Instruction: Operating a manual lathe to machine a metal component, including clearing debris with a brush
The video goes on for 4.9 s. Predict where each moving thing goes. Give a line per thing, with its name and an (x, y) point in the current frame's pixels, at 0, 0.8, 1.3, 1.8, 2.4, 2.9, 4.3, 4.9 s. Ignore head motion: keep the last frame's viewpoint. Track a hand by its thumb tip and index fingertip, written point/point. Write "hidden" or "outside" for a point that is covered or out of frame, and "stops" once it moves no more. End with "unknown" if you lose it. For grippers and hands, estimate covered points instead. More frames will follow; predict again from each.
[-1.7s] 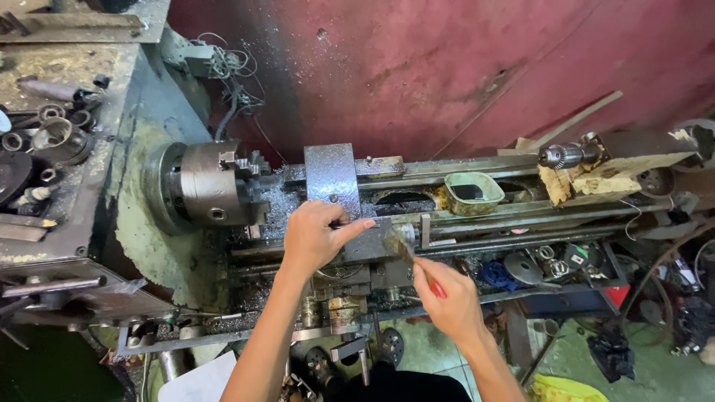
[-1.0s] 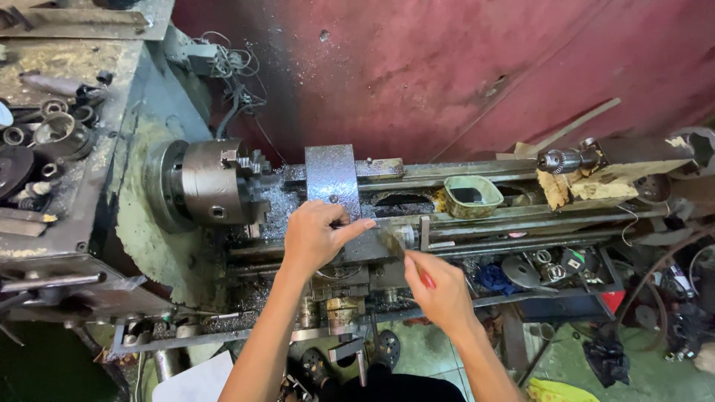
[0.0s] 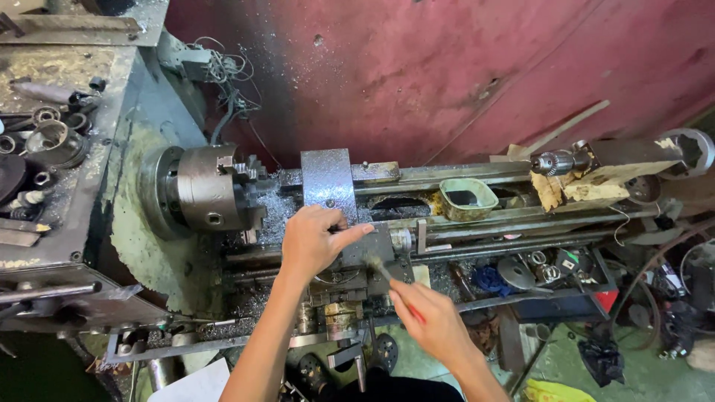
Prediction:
red-handled brush: (393, 286) (405, 285) (401, 250) (413, 282) (395, 283) (394, 248) (398, 260) (381, 291)
right hand: (393, 301)/(387, 287) (404, 305)/(398, 281) (403, 270)/(395, 244) (414, 301)/(404, 276) (397, 303)/(386, 278) (395, 263)/(387, 240) (397, 278)/(392, 265) (384, 308)/(372, 292)

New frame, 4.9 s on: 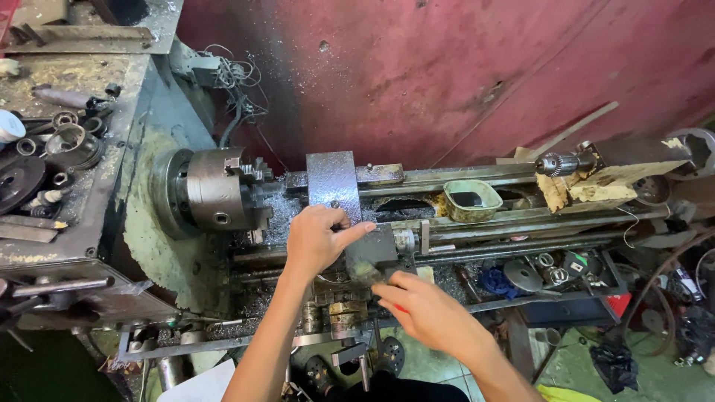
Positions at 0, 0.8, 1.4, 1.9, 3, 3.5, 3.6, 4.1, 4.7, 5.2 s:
red-handled brush: (381, 289) (382, 292) (387, 244) (384, 242) (376, 256) (403, 264) (394, 251) (403, 282) (397, 291) (401, 279)
right hand: (383, 306)/(373, 290) (387, 303)/(374, 294) (387, 251)/(382, 247) (384, 250)/(379, 248) (375, 268)/(365, 245) (402, 280)/(395, 254) (392, 264)/(386, 250) (405, 300)/(396, 270) (395, 302)/(392, 281) (399, 292)/(396, 271)

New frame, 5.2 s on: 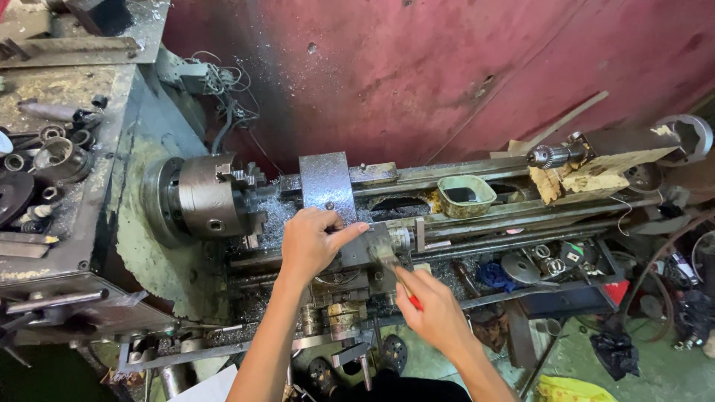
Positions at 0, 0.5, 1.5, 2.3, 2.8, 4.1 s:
red-handled brush: (399, 277) (395, 263) (393, 296) (386, 280) (371, 280) (378, 259)
right hand: (398, 290)/(393, 269) (394, 274)/(392, 250) (397, 305)/(389, 289) (387, 290)/(376, 277) (372, 294)/(361, 275) (376, 269)/(367, 249)

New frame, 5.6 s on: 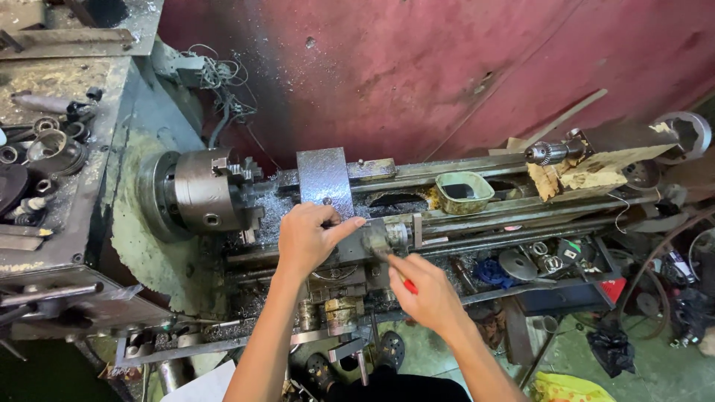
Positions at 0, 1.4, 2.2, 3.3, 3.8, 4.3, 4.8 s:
red-handled brush: (392, 265) (383, 282) (381, 282) (361, 263) (363, 252) (374, 269) (369, 275)
right hand: (391, 274)/(385, 258) (383, 293)/(374, 280) (381, 292)/(373, 277) (358, 275)/(351, 256) (361, 258)/(353, 239) (376, 278)/(367, 264) (371, 289)/(361, 274)

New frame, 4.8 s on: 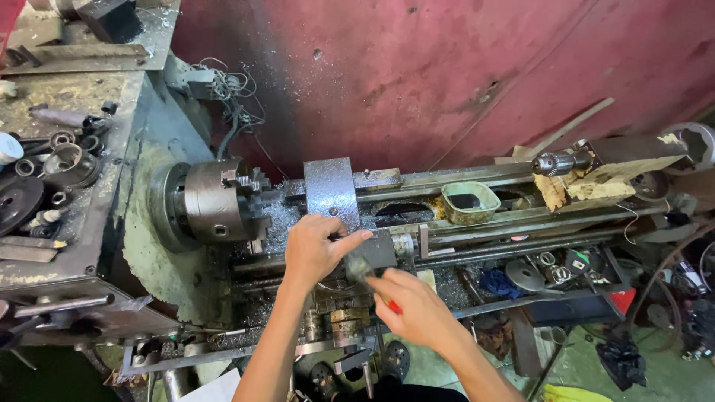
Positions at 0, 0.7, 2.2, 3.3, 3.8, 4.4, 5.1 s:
red-handled brush: (374, 286) (391, 286) (405, 291) (380, 264) (376, 304) (395, 304) (418, 298)
right hand: (376, 300)/(366, 284) (391, 297)/(383, 282) (404, 298)/(398, 285) (376, 271)/(369, 252) (380, 317)/(367, 302) (394, 311)/(390, 292) (421, 310)/(418, 291)

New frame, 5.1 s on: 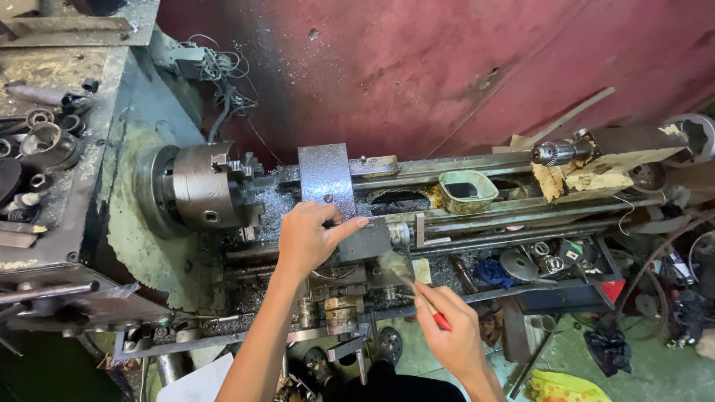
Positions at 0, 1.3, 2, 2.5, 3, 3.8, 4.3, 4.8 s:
red-handled brush: (416, 290) (423, 291) (427, 291) (422, 284) (396, 287) (395, 291) (393, 292) (362, 313)
right hand: (418, 302)/(415, 283) (429, 301)/(423, 287) (438, 299)/(430, 287) (430, 293)/(422, 280) (402, 298)/(397, 282) (398, 301)/(389, 287) (397, 299)/(388, 287) (364, 325)/(353, 307)

